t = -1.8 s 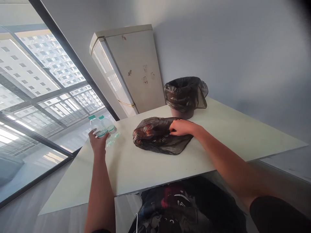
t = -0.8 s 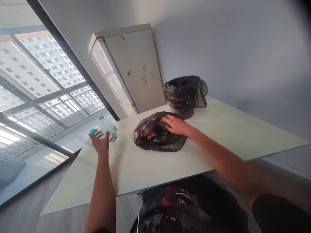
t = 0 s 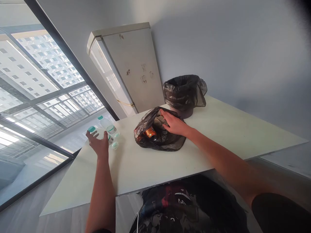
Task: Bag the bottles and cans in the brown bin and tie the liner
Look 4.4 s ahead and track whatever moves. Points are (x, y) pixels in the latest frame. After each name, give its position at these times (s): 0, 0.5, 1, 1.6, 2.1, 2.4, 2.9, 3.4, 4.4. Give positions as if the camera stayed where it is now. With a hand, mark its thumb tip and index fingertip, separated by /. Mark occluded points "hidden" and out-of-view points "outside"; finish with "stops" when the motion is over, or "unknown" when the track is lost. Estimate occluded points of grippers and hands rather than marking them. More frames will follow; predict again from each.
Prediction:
orange soda can: (151, 133) (151, 133) (151, 133) (154, 136) (153, 129) (150, 133) (127, 128) (128, 128) (128, 125)
loose black plastic bag: (159, 131) (159, 132) (164, 134) stops
left hand: (107, 132)/(92, 129) (107, 131)/(91, 129) (141, 133)/(139, 126) (140, 133)/(142, 129) (141, 135)/(140, 126) (149, 145)/(145, 130) (133, 130)/(126, 127) (135, 132)/(125, 131) (134, 133)/(129, 132)
right hand: (163, 125)/(159, 109) (163, 124)/(160, 114) (158, 134)/(156, 134) (160, 137)/(150, 133) (154, 134)/(152, 122) (153, 139)/(148, 125) (158, 136)/(157, 137) (159, 138)/(158, 140) (159, 139)/(148, 133)

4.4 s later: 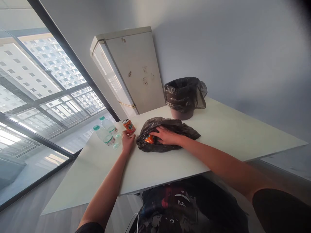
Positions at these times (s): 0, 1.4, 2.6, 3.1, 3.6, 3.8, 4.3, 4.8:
orange soda can: (151, 139) (145, 135) (129, 135) stops
loose black plastic bag: (166, 135) (166, 138) (166, 141) (164, 144) (164, 154) (165, 156) (165, 162) (166, 145)
left hand: (135, 134)/(129, 133) (141, 139)/(140, 128) (132, 131)/(125, 128) (128, 131)/(124, 129) (150, 149)/(155, 153) (147, 150)/(155, 154) (148, 151)/(149, 156) (144, 135)/(144, 131)
right hand: (159, 139)/(149, 134) (153, 137)/(149, 131) (174, 124)/(171, 129) (166, 141)/(165, 141) (163, 127)/(159, 124) (163, 137)/(165, 140) (160, 142)/(157, 141) (164, 122)/(164, 121)

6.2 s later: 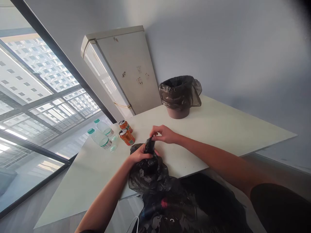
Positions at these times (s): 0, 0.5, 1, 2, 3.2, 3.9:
loose black plastic bag: (150, 172) (153, 155) (137, 184) (149, 159) (133, 179) (138, 172)
left hand: (154, 157)/(156, 154) (140, 143)/(148, 132) (154, 160)/(155, 155) (152, 159)/(149, 162) (153, 148)/(153, 149) (154, 150)/(150, 155)
right hand: (151, 140)/(151, 139) (163, 116)/(165, 115) (150, 144)/(149, 143) (159, 117)/(162, 121) (148, 143)/(143, 139) (157, 119)/(159, 129)

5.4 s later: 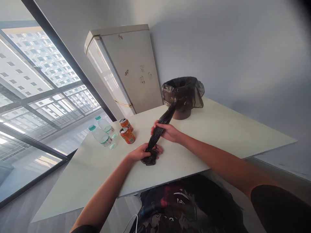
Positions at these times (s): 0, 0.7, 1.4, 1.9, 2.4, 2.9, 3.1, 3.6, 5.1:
loose black plastic bag: (157, 134) (152, 141) (152, 142) (154, 133) (148, 125) (157, 135) (159, 134) (160, 136) (156, 144)
left hand: (154, 157)/(156, 152) (148, 138)/(154, 150) (151, 153)/(154, 150) (149, 139)/(150, 144) (144, 135)/(144, 136) (156, 152)/(156, 155) (154, 149)/(154, 151) (152, 146)/(153, 149) (131, 131)/(140, 131)
right hand: (157, 124)/(156, 128) (161, 133)/(156, 132) (157, 130)/(154, 130) (161, 121)/(160, 122) (158, 126)/(156, 119) (152, 135)/(154, 136) (156, 125)/(160, 128) (168, 109)/(169, 114) (163, 115)/(162, 120)

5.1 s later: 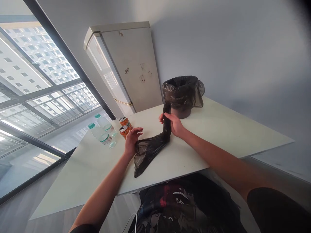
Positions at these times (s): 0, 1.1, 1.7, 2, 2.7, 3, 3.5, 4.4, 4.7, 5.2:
loose black plastic bag: (156, 143) (149, 145) (150, 143) (159, 130) (152, 148) (155, 140) (159, 137) (153, 139) stops
left hand: (131, 130)/(140, 130) (154, 147)/(154, 152) (154, 146)/(152, 150) (156, 150)/(154, 153) (155, 149)/(159, 138) (157, 150)/(158, 150) (156, 145)/(154, 148) (151, 148)/(153, 146) (151, 153)/(154, 144) (153, 144)/(153, 146)
right hand: (163, 114)/(162, 119) (161, 117)/(160, 123) (156, 125)/(157, 132) (167, 109)/(167, 117) (154, 127)/(153, 133) (159, 119)/(160, 124) (157, 120)/(163, 124) (157, 122)/(158, 122) (154, 123)/(156, 127) (154, 125)/(158, 129)

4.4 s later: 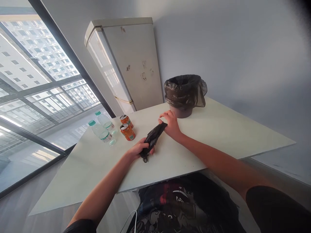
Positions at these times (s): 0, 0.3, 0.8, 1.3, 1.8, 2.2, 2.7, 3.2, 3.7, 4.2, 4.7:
loose black plastic bag: (154, 137) (154, 136) (154, 137) (157, 130) (151, 124) (164, 134) (160, 130) (160, 128) (160, 130) (155, 147) (152, 139)
left hand: (152, 147)/(154, 145) (152, 151)/(155, 143) (155, 143)/(153, 144) (152, 139)/(152, 143) (145, 131)/(144, 136) (154, 141)/(151, 147) (154, 140)/(152, 146) (155, 139)/(153, 145) (155, 141)/(151, 147) (152, 142)/(159, 147) (151, 147)/(154, 143)
right hand: (159, 120)/(159, 120) (156, 121)/(157, 125) (155, 123)/(159, 127) (158, 119)/(163, 122) (159, 122)/(158, 111) (152, 147)/(142, 138) (154, 127)/(159, 136) (147, 141)/(145, 143) (152, 126)/(148, 137) (152, 135)/(153, 137) (158, 134)/(154, 134)

